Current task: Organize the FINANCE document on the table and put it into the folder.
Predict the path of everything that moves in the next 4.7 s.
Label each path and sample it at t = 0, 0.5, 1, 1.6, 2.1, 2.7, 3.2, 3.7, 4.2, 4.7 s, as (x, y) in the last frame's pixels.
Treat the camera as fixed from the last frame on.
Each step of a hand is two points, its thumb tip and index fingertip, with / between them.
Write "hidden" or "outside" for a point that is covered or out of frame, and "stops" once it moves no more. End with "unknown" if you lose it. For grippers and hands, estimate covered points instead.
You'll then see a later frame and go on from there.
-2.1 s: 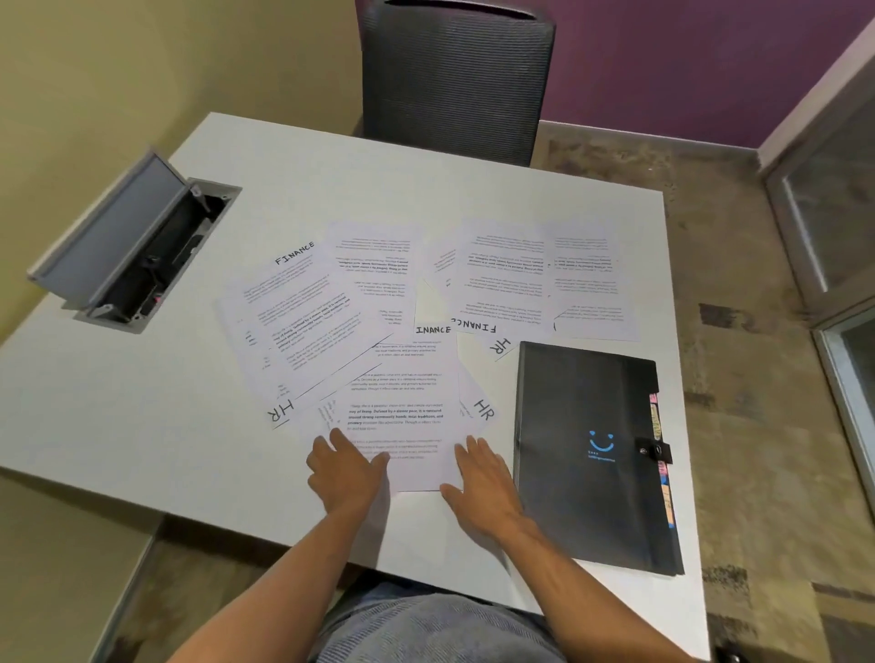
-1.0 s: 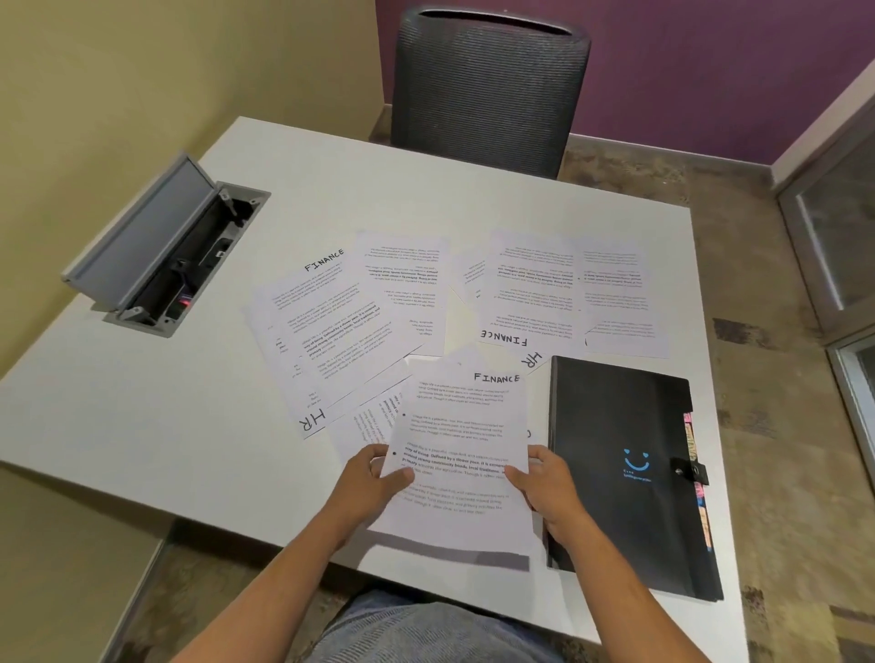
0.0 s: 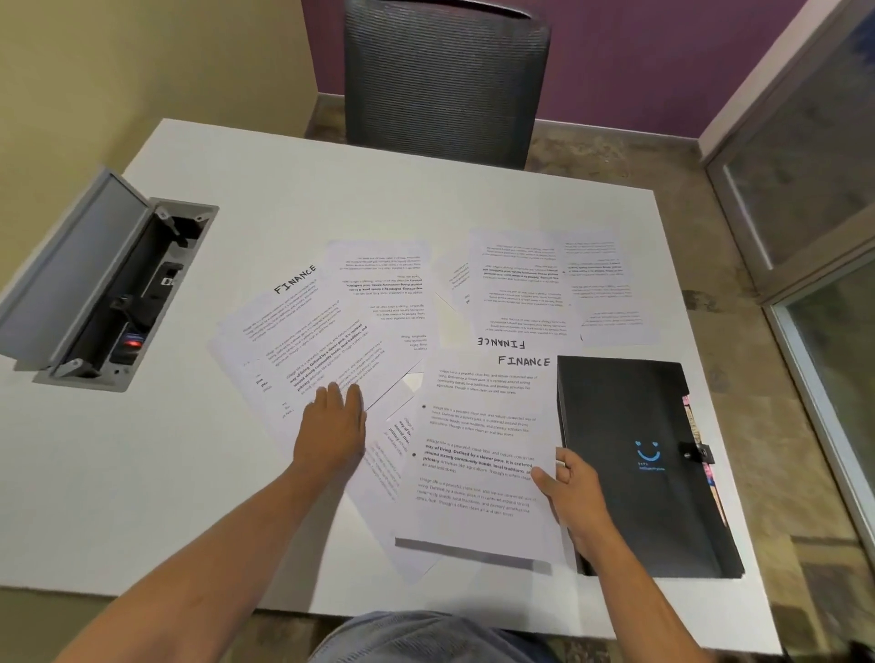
white FINANCE sheet: (483, 451) (479, 450) (471, 489) hidden hidden hidden hidden hidden hidden hidden
white FINANCE sheet: (323, 349) (324, 345) (444, 394) (461, 433) (479, 440) (485, 446) (485, 448) (491, 435) (523, 416) (531, 456)
white FINANCE sheet: (381, 294) (381, 294) (381, 294) (381, 294) (381, 294) (379, 303) (387, 300) (371, 302) (395, 357) (456, 412)
left hand: (352, 424)/(345, 406) (334, 415)/(336, 394) (404, 460)/(423, 458) (422, 486)/(428, 490) (365, 384)/(345, 373) (361, 375)/(320, 355) (348, 365)/(343, 360) (333, 293)/(337, 287) (443, 314)/(450, 305) (555, 349)/(550, 338)
right hand: (534, 472)/(534, 457) (524, 473)/(523, 457) (515, 464)/(508, 461) (494, 469)/(501, 449) (517, 477)/(519, 453) (525, 485)/(527, 461) (525, 487)/(530, 463) (526, 473)/(532, 448) (563, 462)/(567, 439) (555, 456)/(551, 440)

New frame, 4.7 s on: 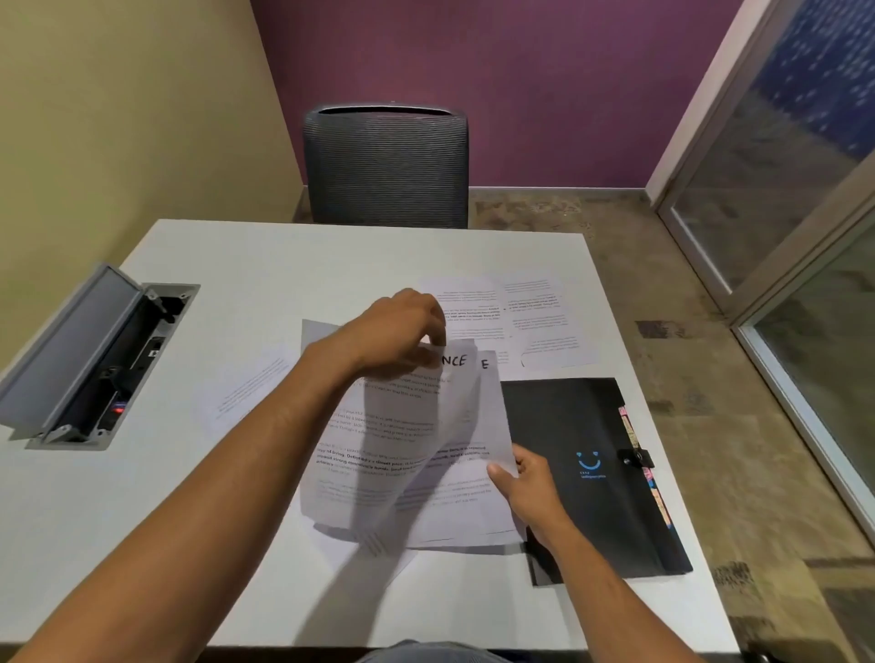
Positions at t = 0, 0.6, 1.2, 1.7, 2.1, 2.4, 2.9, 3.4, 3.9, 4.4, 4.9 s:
white FINANCE sheet: (390, 431) (451, 448) (417, 465) (409, 435) (400, 404) (383, 394) (378, 390) (369, 386) (354, 376) (347, 343) (407, 302)
white FINANCE sheet: (472, 314) (472, 314) (472, 314) (472, 314) (472, 314) (472, 314) (466, 317) (473, 305) (478, 281) (462, 333) (429, 394)
left hand: (443, 356)/(442, 349) (457, 339)/(461, 340) (406, 340)/(394, 316) (383, 411)/(381, 395) (372, 396)/(368, 386) (359, 391)/(353, 381) (353, 388)/(348, 381) (347, 377)/(339, 371) (329, 362)/(323, 357) (323, 351)/(312, 288) (385, 356)/(410, 342)
right hand: (487, 466)/(485, 452) (484, 464)/(484, 461) (465, 475)/(459, 460) (458, 455)/(451, 439) (483, 420)/(475, 422) (510, 360)/(517, 364) (494, 367)/(521, 345) (519, 327)/(517, 316) (536, 263)/(519, 250) (490, 297)/(474, 285) (423, 334)/(413, 326)

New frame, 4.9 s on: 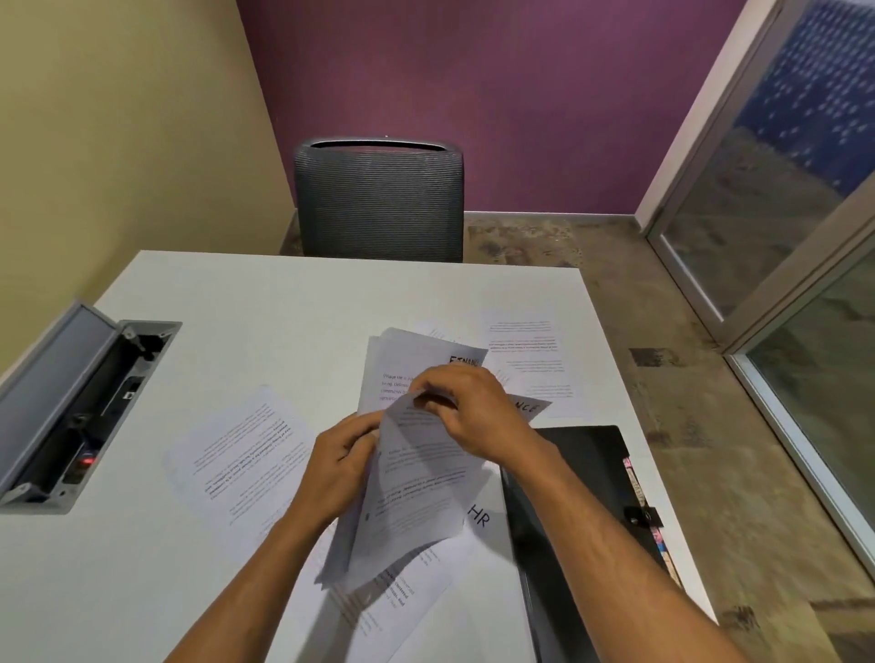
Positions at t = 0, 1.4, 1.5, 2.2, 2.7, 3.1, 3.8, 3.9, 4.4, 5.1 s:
white FINANCE sheet: (427, 472) (428, 492) (428, 492) (432, 494) (432, 497) (435, 492) (437, 507) (437, 507) (435, 502) (440, 512)
left hand: (378, 427)/(406, 414) (355, 426)/(372, 416) (352, 427)/(367, 412) (351, 430)/(344, 425) (351, 431)/(331, 452) (335, 419)/(315, 457) (326, 440)/(317, 433) (328, 440)/(316, 432) (334, 418)/(327, 415) (295, 399)/(312, 409)
right hand: (420, 402)/(409, 393) (479, 477)/(479, 449) (479, 480)/(478, 454) (481, 483)/(482, 460) (476, 485)/(481, 463) (483, 484)/(487, 468) (489, 495)/(486, 469) (491, 498)/(488, 469) (488, 490)/(484, 461) (492, 493)/(482, 472)

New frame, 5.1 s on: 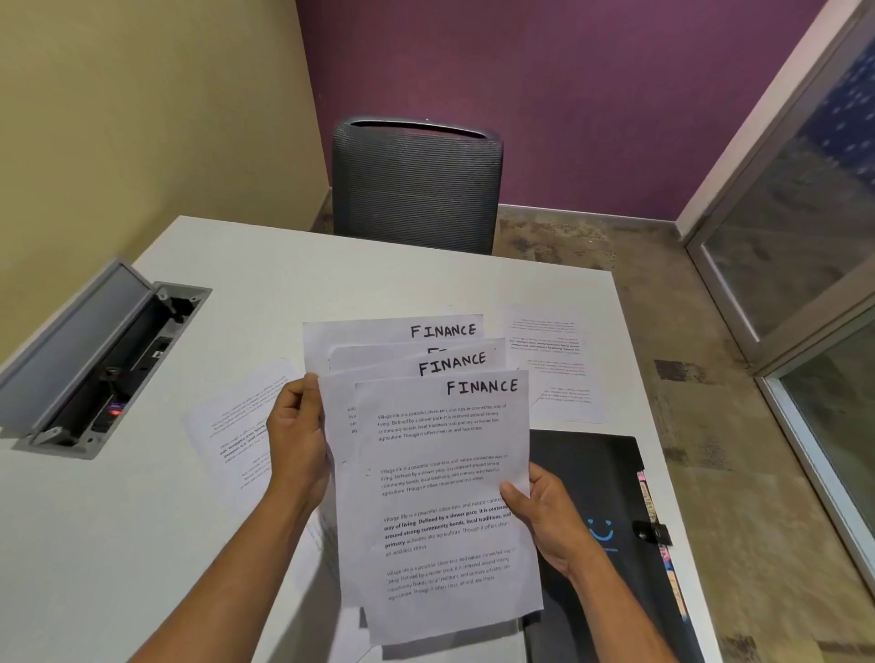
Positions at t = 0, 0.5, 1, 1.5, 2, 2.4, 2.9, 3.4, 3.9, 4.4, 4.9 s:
white FINANCE sheet: (446, 502) (442, 506) (432, 448) (421, 468) (402, 466) (397, 468) (389, 452) (373, 433) (391, 475) (380, 503) (381, 502)
left hand: (314, 374)/(330, 386) (384, 456)/(359, 421) (377, 421)/(361, 385) (364, 454)/(346, 425) (351, 463)/(325, 443) (345, 457)/(324, 437) (336, 455)/(332, 436) (330, 461)/(317, 435) (286, 489)/(274, 469) (294, 505)/(292, 482) (296, 517)/(290, 489)
right hand: (500, 489)/(492, 468) (494, 497)/(491, 476) (484, 465)/(491, 434) (463, 476)/(468, 453) (452, 475)/(470, 447) (444, 481)/(456, 451) (447, 490)/(483, 446) (441, 506)/(453, 474) (466, 517)/(468, 498) (453, 532)/(462, 507) (452, 528)/(461, 505)

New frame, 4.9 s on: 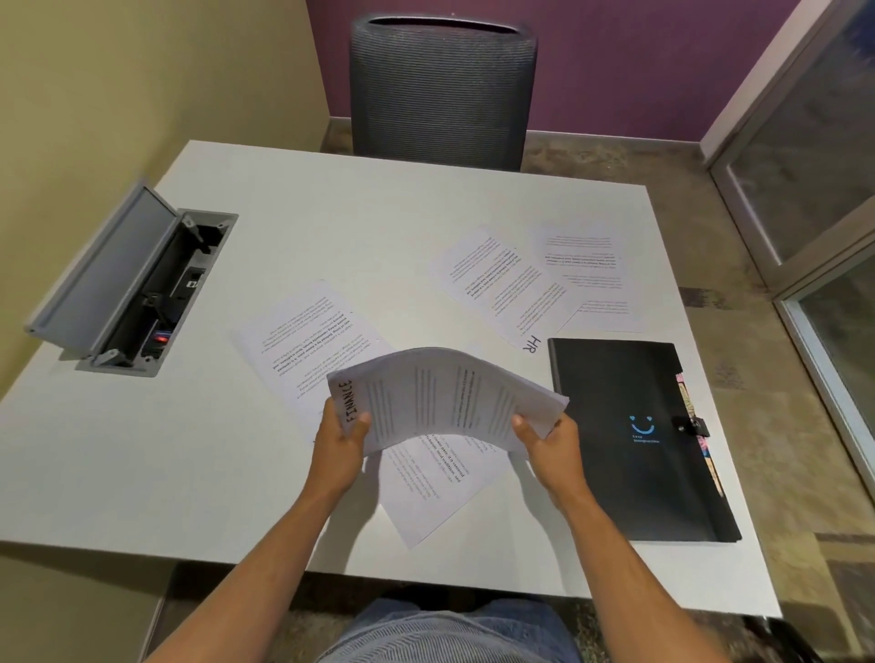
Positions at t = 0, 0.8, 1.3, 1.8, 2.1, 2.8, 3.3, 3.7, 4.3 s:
white FINANCE sheet: (444, 396) (438, 388) (441, 356) (446, 371) (455, 373) (600, 428) (746, 440) (817, 454) (822, 448)
black expanding folder with smiley logo: (640, 436) (640, 436) (640, 436) (640, 436) (640, 436) (640, 436) (640, 436) (640, 436) (597, 442)
left hand: (366, 411)/(357, 387) (392, 394)/(373, 378) (389, 349)/(377, 323) (401, 373)/(389, 350) (402, 356)/(394, 350) (527, 384)/(520, 368) (639, 427)/(629, 418) (700, 441)/(652, 400) (714, 435)/(655, 390)
right hand: (513, 417)/(520, 398) (490, 442)/(496, 412) (496, 394)/(501, 373) (491, 389)/(498, 365) (504, 385)/(507, 366) (653, 435)/(654, 417) (796, 462)/(800, 448) (867, 481)/(870, 470) (872, 480)/(872, 473)

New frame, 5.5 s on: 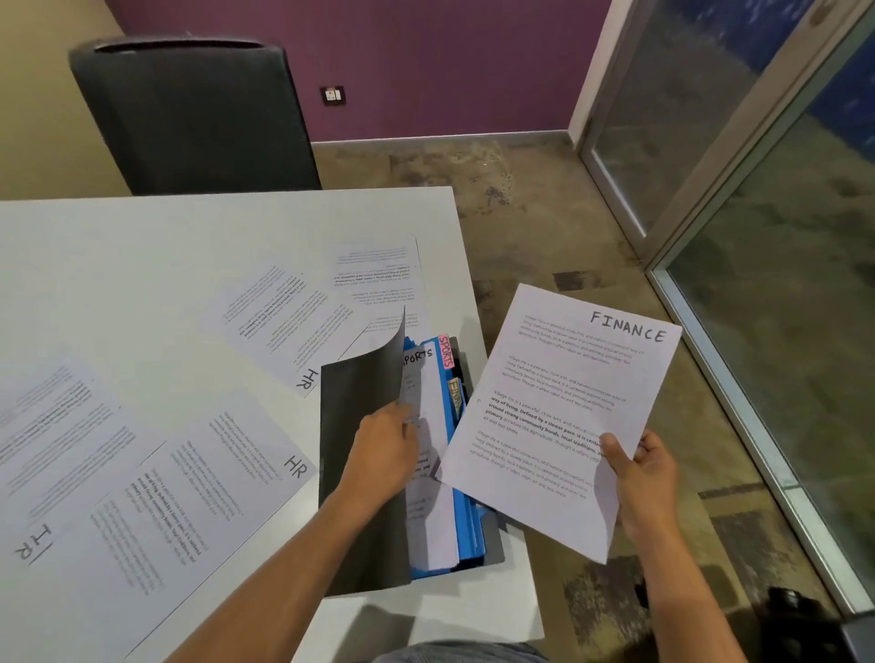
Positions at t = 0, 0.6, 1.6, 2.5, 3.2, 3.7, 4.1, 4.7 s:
white FINANCE sheet: (562, 414) (589, 393) (472, 436) (458, 423) (416, 435) (418, 435) (431, 455) hidden
left hand: (418, 416)/(423, 414) (444, 470)/(401, 405) (423, 465)/(401, 397) (428, 467)/(408, 395) (421, 456)/(397, 384) (422, 459)/(401, 389) (434, 465)/(418, 397) (458, 480)/(454, 424)
right hand: (604, 438)/(611, 426) (630, 417)/(643, 406) (521, 413)/(520, 399) (489, 397)/(485, 384) (420, 423)/(425, 405) (419, 428)/(433, 420) (477, 432)/(480, 428) (481, 443)/(478, 435)

